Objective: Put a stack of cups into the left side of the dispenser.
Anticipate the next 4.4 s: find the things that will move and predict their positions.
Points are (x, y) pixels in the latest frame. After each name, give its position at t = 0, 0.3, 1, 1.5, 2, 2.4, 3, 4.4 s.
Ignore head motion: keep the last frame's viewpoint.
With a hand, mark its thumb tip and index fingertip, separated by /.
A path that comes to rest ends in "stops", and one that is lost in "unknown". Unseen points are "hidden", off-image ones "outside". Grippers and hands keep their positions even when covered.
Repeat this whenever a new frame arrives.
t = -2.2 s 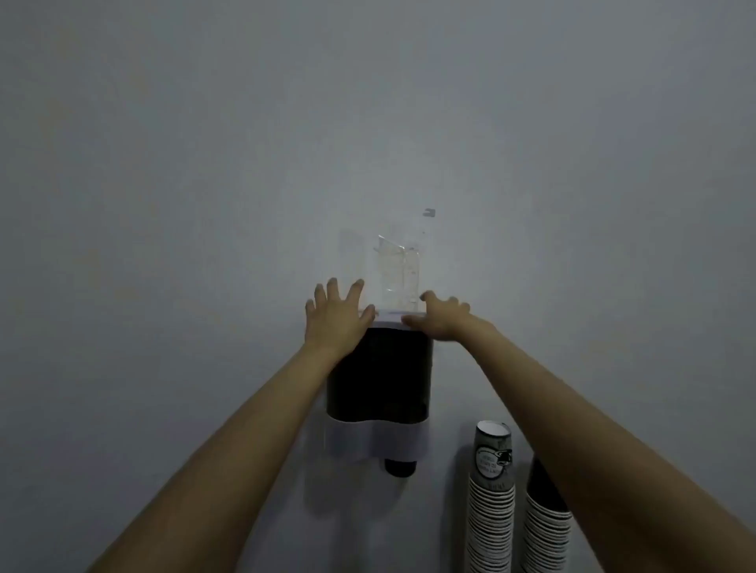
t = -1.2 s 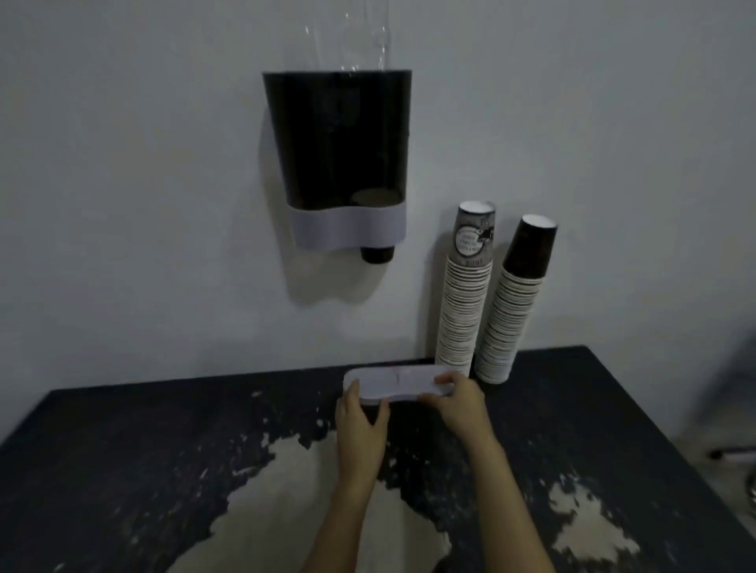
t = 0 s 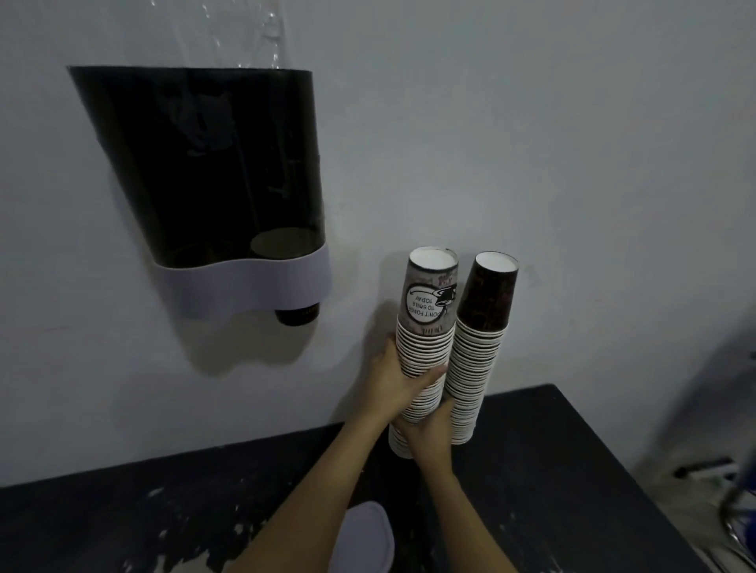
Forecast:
tall gray-topped cup stack: (422, 354) (454, 392) (553, 380) (530, 345) (495, 347) (491, 358) stops
shorter dark-topped cup stack: (477, 350) (477, 350) (477, 350) (460, 351) (405, 365) (403, 374) (395, 411) (315, 486)
small batch of dark cups: hidden hidden hidden hidden hidden (406, 318) (411, 305) outside
left hand: (446, 367)/(408, 330) (474, 401)/(434, 357) (484, 381)/(418, 325) (479, 370)/(436, 321) (428, 381)/(379, 331) (425, 388)/(384, 341) (423, 389)/(383, 343) (177, 66)/(189, 78)
right hand: (382, 414)/(425, 390) (413, 440)/(460, 410) (501, 433)/(550, 411) (484, 394)/(525, 375) (454, 415)/(498, 399) (387, 356)/(431, 301) (380, 345)/(411, 303) outside

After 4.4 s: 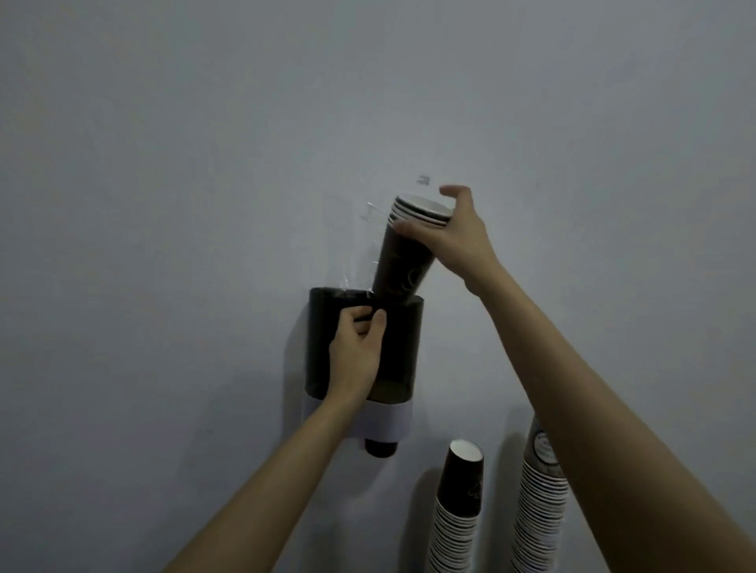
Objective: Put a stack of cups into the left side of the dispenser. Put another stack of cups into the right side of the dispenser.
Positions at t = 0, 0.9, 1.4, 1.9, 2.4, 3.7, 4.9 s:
shorter dark-topped cup stack: (456, 514) (456, 514) (454, 525) (458, 521) (454, 549) (448, 527) (448, 527)
small batch of dark cups: (409, 248) (328, 413) stops
small batch of dark cups: (462, 479) (462, 479) (456, 481) (459, 477) (473, 440) (331, 293) (333, 338)
left hand: (379, 309)/(373, 307) (426, 453)/(423, 453) (458, 547)/(422, 497) (459, 537)/(440, 492) (474, 542)/(435, 495) (306, 428)/(314, 428) (361, 436)/(355, 427)
right hand: (396, 221)/(438, 190) (451, 347)/(456, 338) (430, 529)/(475, 484) (433, 511)/(459, 491) (445, 472)/(468, 452) (317, 277)/(337, 253) (302, 289)/(332, 295)

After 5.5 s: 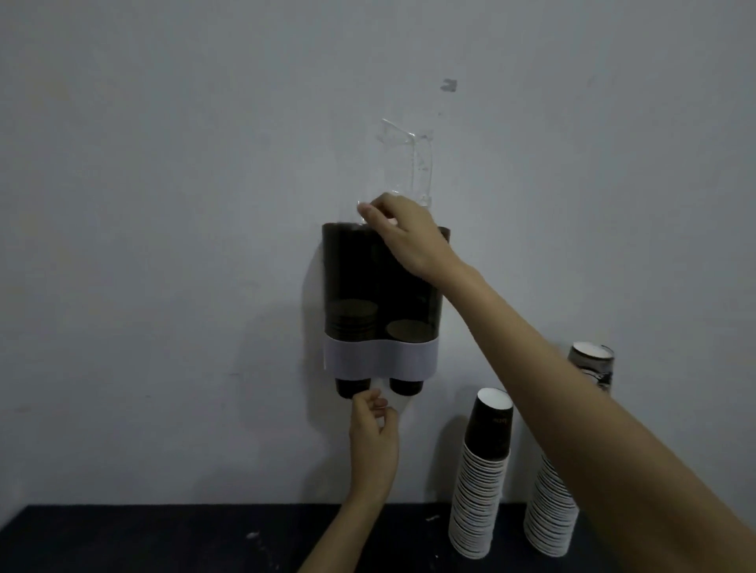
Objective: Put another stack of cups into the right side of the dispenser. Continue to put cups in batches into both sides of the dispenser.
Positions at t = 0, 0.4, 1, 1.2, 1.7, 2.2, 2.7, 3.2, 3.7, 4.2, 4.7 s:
small batch of dark cups: (489, 425) (489, 425) (504, 400) (519, 365) (493, 320) (346, 198) (346, 252) (348, 258) (351, 259) (353, 297) (353, 297)
left hand: (389, 403)/(385, 390) (469, 498)/(440, 471) (501, 484)/(472, 448) (487, 464)/(441, 414) (429, 359)/(434, 337) (331, 383)/(337, 377) (338, 391)/(345, 381) (355, 388)/(359, 377) (356, 393)/(361, 381) (380, 398)/(382, 390) (480, 485)/(438, 452)
right hand: (360, 204)/(363, 222) (466, 466)/(522, 421) (467, 430)/(496, 417) (482, 403)/(510, 394) (484, 308)/(524, 268) (326, 182)/(362, 155) (328, 214)/(351, 215) (344, 224)/(358, 231) (369, 222)/(370, 221) (379, 196)/(376, 189) (475, 475)/(527, 422)

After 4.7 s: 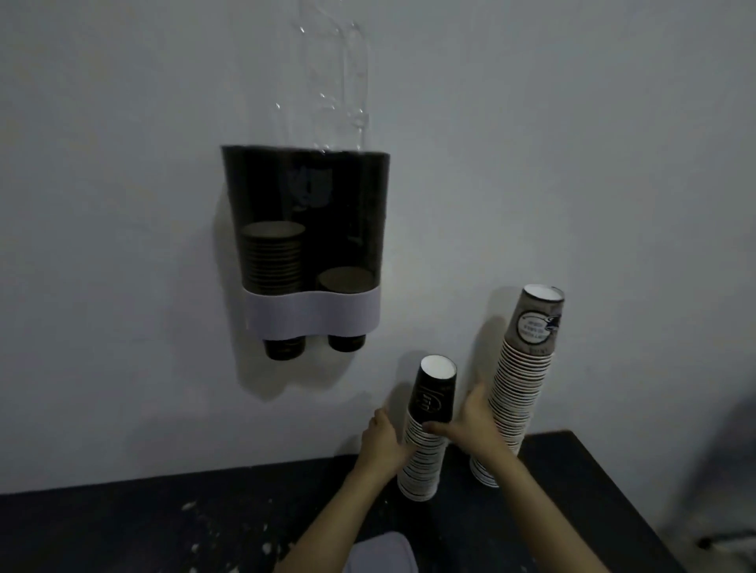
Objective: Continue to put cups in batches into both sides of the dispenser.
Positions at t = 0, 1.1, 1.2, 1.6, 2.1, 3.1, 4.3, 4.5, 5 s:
shorter dark-topped cup stack: (426, 430) (426, 430) (426, 430) (426, 430) (426, 430) (426, 430) (430, 442) (419, 452) (419, 452)
small batch of dark cups: (432, 392) (464, 331) (442, 338) (398, 295) (271, 53) (273, 219) stops
small batch of gray printed cups: hidden (431, 415) (431, 415) (431, 415) (431, 415) (431, 415) (464, 347) (431, 365) (390, 109)
left hand: (425, 436)/(384, 406) (423, 328)/(414, 325) (416, 300)/(451, 318) (336, 287)/(421, 291) (245, 353)/(287, 361) (346, 403)/(361, 408) (421, 423)/(392, 388) (403, 354)/(383, 324) (294, 330)/(309, 311)
right hand: (421, 427)/(475, 369) (435, 368)/(462, 325) (435, 390)/(449, 324) (404, 334)/(450, 236) (241, 52)/outside (417, 299)/(419, 291) (432, 384)/(461, 358) (434, 413)/(457, 363) (397, 98)/(459, 64)

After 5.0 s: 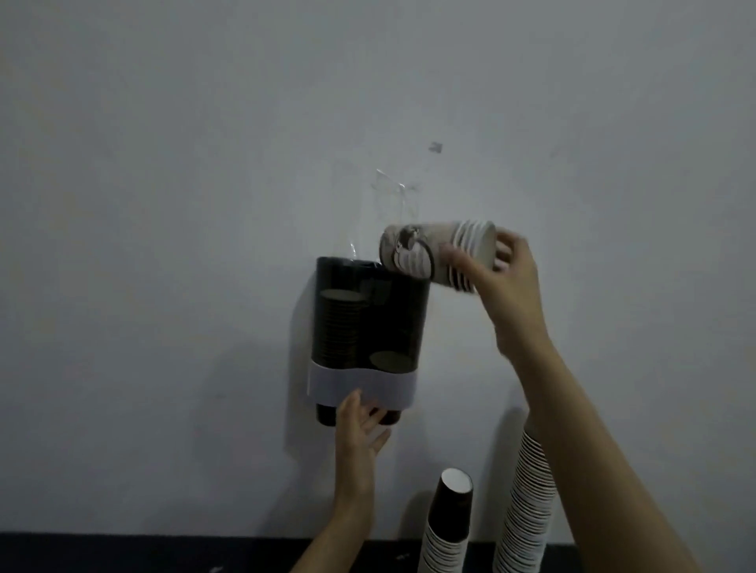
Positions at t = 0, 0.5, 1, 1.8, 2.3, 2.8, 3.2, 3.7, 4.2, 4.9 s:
shorter dark-topped cup stack: (448, 526) (448, 526) (448, 526) (443, 535) (440, 549) (443, 518) stops
small batch of gray printed cups: (437, 253) (339, 287) stops
small batch of dark cups: (451, 506) (451, 506) (451, 506) (448, 510) (473, 468) (472, 468) (477, 314) (398, 264) (396, 310) (392, 326)
left hand: (354, 392)/(363, 380) (282, 389)/(292, 384) (370, 433)/(374, 426) (443, 571)/(426, 532) outside/(416, 511) (451, 438)/(449, 423) (413, 402)/(405, 381) (363, 418)/(357, 390) (374, 422)/(368, 394) (397, 419)/(381, 408)
right hand: (442, 250)/(481, 228) (321, 243)/(354, 220) (463, 425)/(477, 412) (419, 541)/(450, 526) (442, 499)/(470, 485) (478, 516)/(504, 471) (480, 316)/(509, 284) (384, 243)/(409, 242) (374, 259)/(392, 259) (349, 257)/(372, 270)

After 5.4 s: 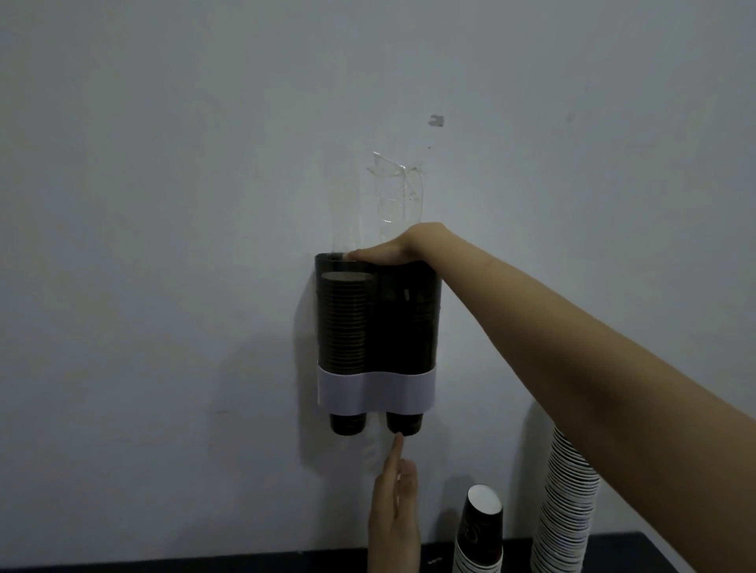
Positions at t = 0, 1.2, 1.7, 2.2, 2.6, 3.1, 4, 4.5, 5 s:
shorter dark-topped cup stack: (480, 533) (478, 539) (476, 563) (488, 537) stops
small batch of dark cups: (481, 525) (479, 530) (495, 482) (490, 465) (493, 338) (403, 266) (404, 302) (407, 336) (407, 336)
left hand: (407, 456)/(403, 424) outside/(457, 548) outside/(463, 548) (471, 427)/(451, 408) (415, 408)/(434, 421) (372, 429)/(394, 449) (392, 442)/(411, 461) (390, 444)/(415, 467) (384, 449)/(407, 469)
right hand: (350, 259)/(389, 276) outside/(488, 518) (466, 508)/(492, 487) (504, 522)/(507, 454) (494, 332)/(529, 294) (375, 250)/(398, 236) (374, 255)/(393, 271) (379, 260)/(394, 270) (356, 246)/(383, 265)

